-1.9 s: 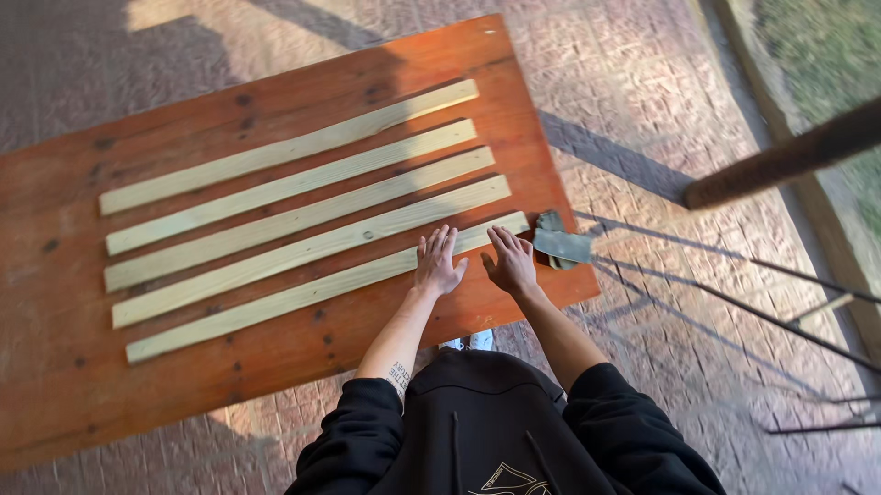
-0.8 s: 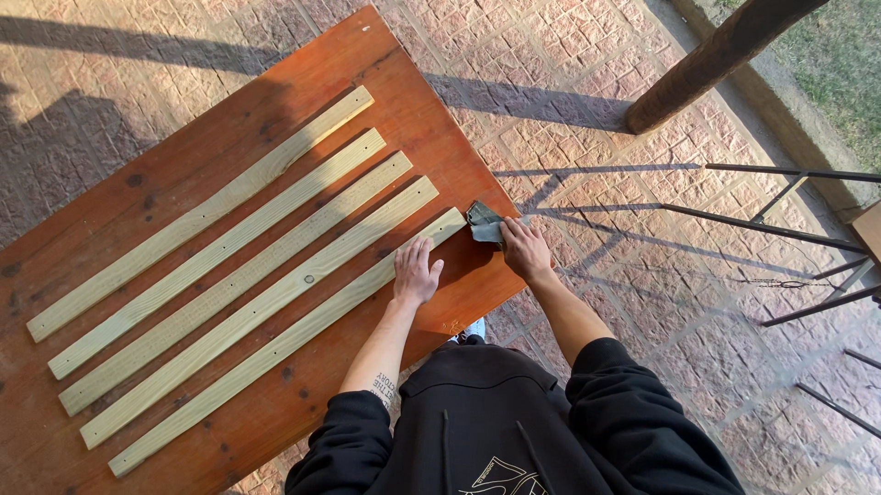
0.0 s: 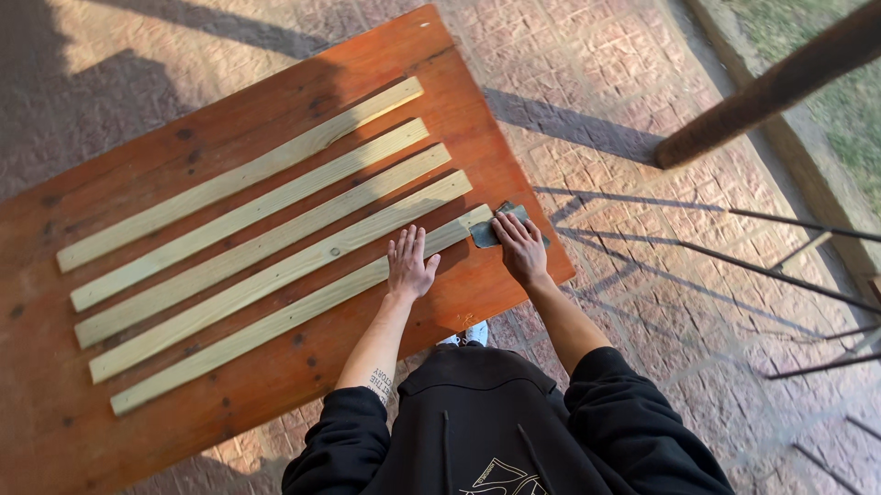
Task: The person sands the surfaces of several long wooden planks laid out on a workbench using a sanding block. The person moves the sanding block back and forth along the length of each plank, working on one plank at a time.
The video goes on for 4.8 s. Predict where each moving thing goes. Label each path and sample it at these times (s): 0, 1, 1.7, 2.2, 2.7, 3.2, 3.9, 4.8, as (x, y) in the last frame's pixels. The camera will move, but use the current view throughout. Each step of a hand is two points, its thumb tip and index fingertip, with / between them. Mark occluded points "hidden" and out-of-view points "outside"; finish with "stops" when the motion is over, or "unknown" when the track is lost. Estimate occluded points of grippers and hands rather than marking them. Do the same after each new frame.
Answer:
dark grey sandpaper piece: (498, 227) (299, 294) (278, 306) (242, 304) (152, 323) (118, 306) (78, 229) (87, 235)
left hand: (439, 256)/(422, 230) (271, 334)/(248, 310) (266, 344)/(245, 320) (227, 348)/(202, 325) (143, 364)/(121, 342) (110, 340)/(89, 319) (96, 271)/(78, 255) (108, 273)/(83, 256)
right hand: (501, 234)/(493, 220) (322, 296)/(299, 285) (304, 309)/(281, 298) (269, 307)/(245, 297) (186, 323)/(159, 314) (157, 307)/(129, 302) (111, 234)/(92, 232) (111, 251)/(99, 240)

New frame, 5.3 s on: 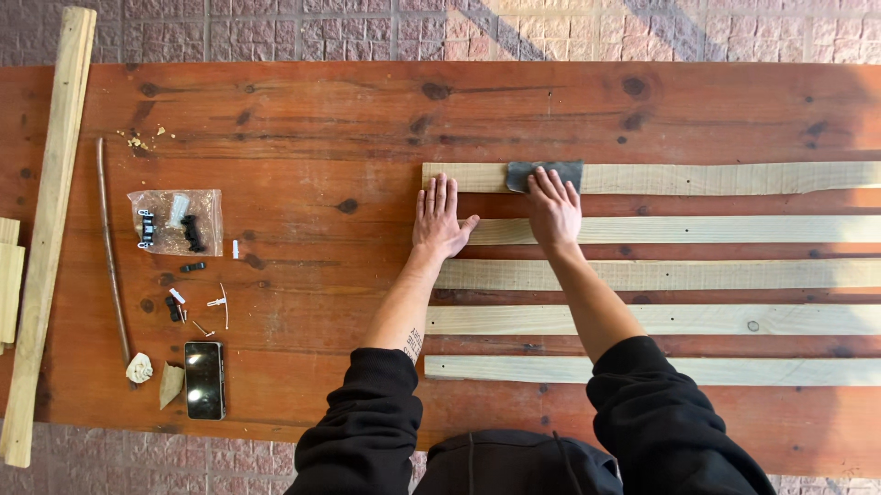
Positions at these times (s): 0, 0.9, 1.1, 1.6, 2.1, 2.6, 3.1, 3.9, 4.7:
dark grey sandpaper piece: (544, 177) (551, 178) (525, 179) (538, 178) (492, 178) (554, 179) (502, 180) (495, 180) (491, 180)
right hand: (529, 195)/(530, 177) (533, 195)/(536, 177) (506, 196)/(507, 179) (523, 195)/(523, 178) (481, 196)/(479, 178) (536, 195)/(538, 179) (489, 199)/(488, 183) (482, 198)/(480, 183) (476, 196)/(475, 181)

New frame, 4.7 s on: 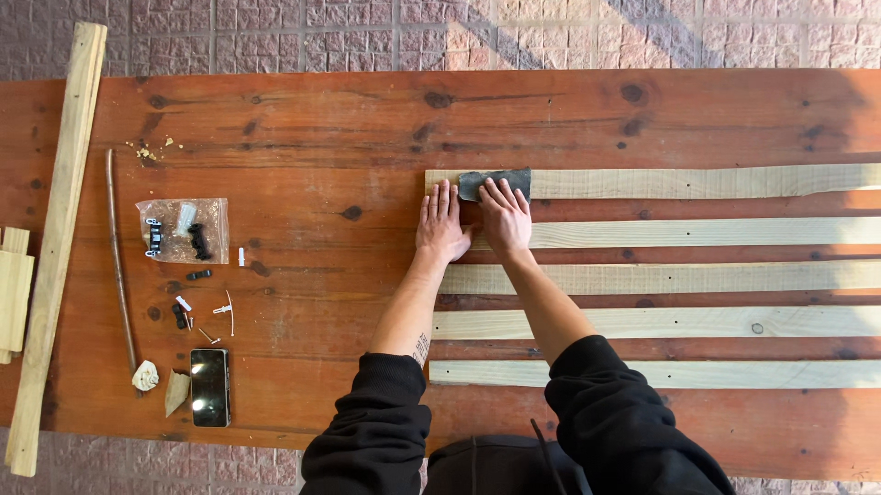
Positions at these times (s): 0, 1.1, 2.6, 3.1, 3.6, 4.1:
dark grey sandpaper piece: (494, 186) (537, 185) (496, 183) (552, 188) (559, 192) (655, 218)
left hand: (479, 227)/(455, 188) (481, 226)/(455, 189) (481, 227)/(455, 187) (482, 225)/(455, 188) (497, 224)/(471, 184) (566, 249)/(552, 205)
right hand: (480, 202)/(479, 187) (523, 201)/(522, 186) (483, 200)/(482, 185) (538, 204)/(537, 187) (550, 207)/(543, 194) (644, 232)/(639, 219)

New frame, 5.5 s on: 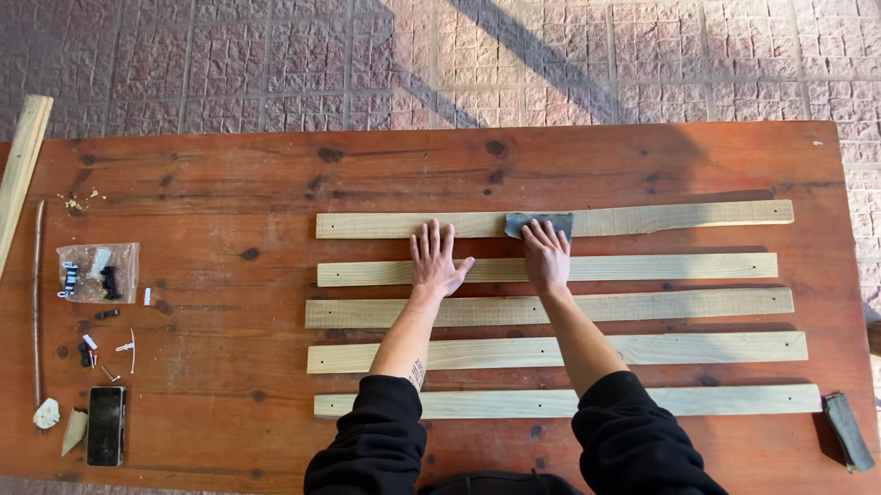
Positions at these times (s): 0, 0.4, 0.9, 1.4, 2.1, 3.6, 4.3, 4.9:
dark grey sandpaper piece: (538, 226) (492, 226) (542, 226) (512, 228) (490, 228) (524, 225) (552, 225) (546, 225)
right hand: (528, 243)/(522, 226) (482, 244)/(478, 230) (527, 241)/(526, 227) (502, 243)/(498, 230) (480, 243)/(476, 232) (511, 240)/(510, 226) (536, 239)/(535, 226) (534, 241)/(532, 228)

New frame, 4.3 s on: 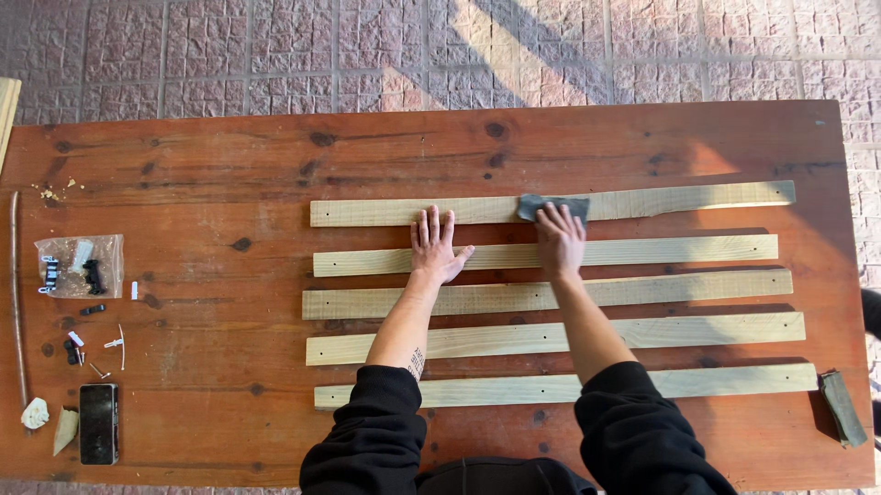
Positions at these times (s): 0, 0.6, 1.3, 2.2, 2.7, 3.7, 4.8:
dark grey sandpaper piece: (553, 209) (547, 210) (505, 215) (502, 214) (530, 210) (497, 214) (513, 212)
right hand: (538, 224)/(536, 210) (535, 226)/(533, 213) (493, 232)/(489, 219) (491, 231)/(487, 218) (515, 226)/(514, 213) (484, 229)/(482, 216) (503, 229)/(498, 217)

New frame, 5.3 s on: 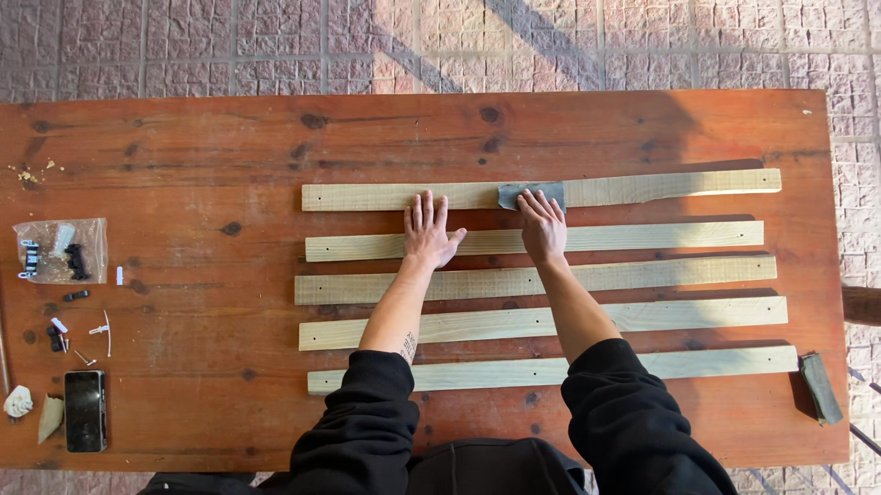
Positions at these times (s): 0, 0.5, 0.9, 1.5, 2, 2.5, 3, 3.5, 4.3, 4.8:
dark grey sandpaper piece: (531, 197) (549, 202) (611, 204) (660, 191) (647, 189) (609, 194) (634, 189) (627, 192) (599, 194) (632, 189)
left hand: (465, 230)/(443, 199) (481, 238)/(457, 204) (543, 243)/(517, 206) (593, 227)/(561, 194) stops
right hand: (525, 212)/(518, 195) (545, 217)/(536, 203) (606, 220)/(598, 204) (654, 207)/(648, 192) (634, 205)/(633, 189) (605, 212)/(597, 199) (620, 206)/(618, 191) (619, 209)/(613, 195) (590, 211)/(586, 198) (621, 207)/(619, 192)

